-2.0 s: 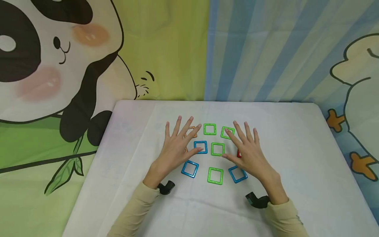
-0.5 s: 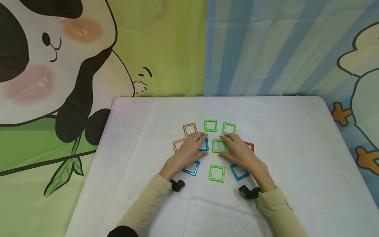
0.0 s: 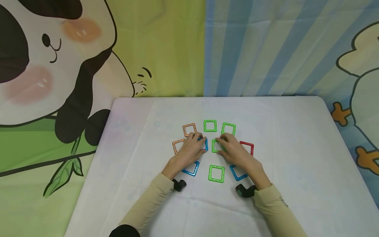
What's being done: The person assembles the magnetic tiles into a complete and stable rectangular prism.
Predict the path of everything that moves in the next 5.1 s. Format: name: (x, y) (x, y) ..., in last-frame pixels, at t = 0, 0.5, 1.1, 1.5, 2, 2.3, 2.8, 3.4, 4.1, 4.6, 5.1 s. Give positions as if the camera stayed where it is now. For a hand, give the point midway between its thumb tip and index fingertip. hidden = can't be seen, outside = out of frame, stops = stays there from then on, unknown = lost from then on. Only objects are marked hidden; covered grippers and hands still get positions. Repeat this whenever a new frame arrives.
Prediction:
orange square magnetic tile: (179, 146) (179, 146) (179, 146) (179, 146) (182, 146) (182, 146) (182, 147) (184, 146) (187, 145) (189, 143) (191, 143)
left hand: (206, 144) (207, 145) (208, 145) (206, 145) (186, 148) (183, 149) (183, 147) (184, 147) (188, 144) (190, 142) (191, 141)

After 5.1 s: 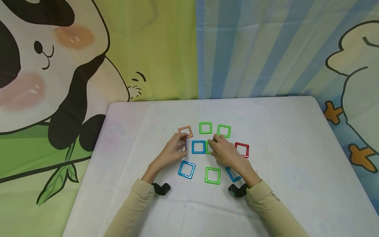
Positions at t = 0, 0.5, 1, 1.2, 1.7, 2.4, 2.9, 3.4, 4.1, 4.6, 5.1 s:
right hand: (207, 148) (207, 147) (207, 147) (207, 147) (207, 147) (207, 149) (206, 151) (206, 161) (206, 169) stops

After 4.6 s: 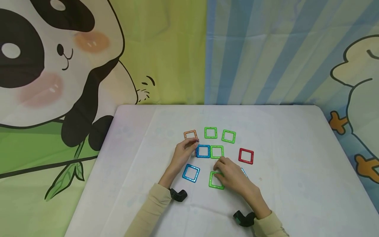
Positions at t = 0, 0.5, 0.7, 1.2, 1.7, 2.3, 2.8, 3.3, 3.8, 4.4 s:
green square magnetic tile: (217, 180) (217, 180) (217, 180) (217, 178) (217, 175) (216, 172) (214, 168) (211, 166) (209, 160) (207, 158)
right hand: (213, 174) (213, 175) (213, 175) (212, 172) (211, 170) (210, 167) (208, 165) (206, 163) (204, 159) (202, 156)

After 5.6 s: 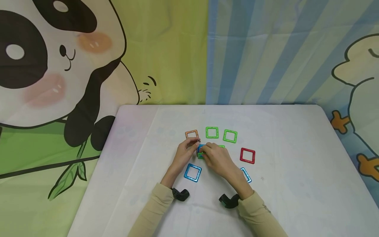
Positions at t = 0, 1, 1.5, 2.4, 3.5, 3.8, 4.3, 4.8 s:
blue square magnetic tile: (242, 176) (242, 176) (242, 176) (242, 176) (239, 177) (239, 176) (238, 173) (234, 170)
right hand: (199, 154) (213, 160) (220, 166) (229, 176) (234, 179) (232, 177) (231, 174) (227, 169)

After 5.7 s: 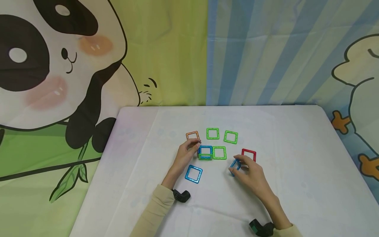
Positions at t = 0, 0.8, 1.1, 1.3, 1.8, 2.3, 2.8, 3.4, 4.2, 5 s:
blue square magnetic tile: (236, 167) (234, 167) (234, 167) (232, 166) (227, 161) (222, 157) stops
right hand: (231, 165) (237, 163) (236, 162) (235, 161) (231, 158) (228, 156) (226, 155) (225, 157) (227, 157) (237, 153)

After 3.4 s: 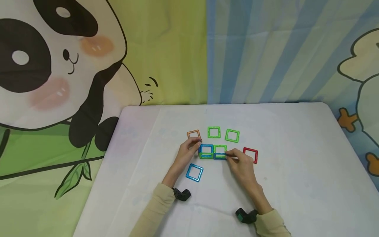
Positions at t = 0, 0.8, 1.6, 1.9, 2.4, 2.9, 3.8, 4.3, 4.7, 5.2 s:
red square magnetic tile: (250, 155) (250, 155) (250, 155) (250, 155) (248, 155) (245, 154) (235, 152) (231, 150) stops
right hand: (225, 156) (227, 156) (238, 152) (242, 154) (247, 156) (246, 153) (233, 152) (230, 151) stops

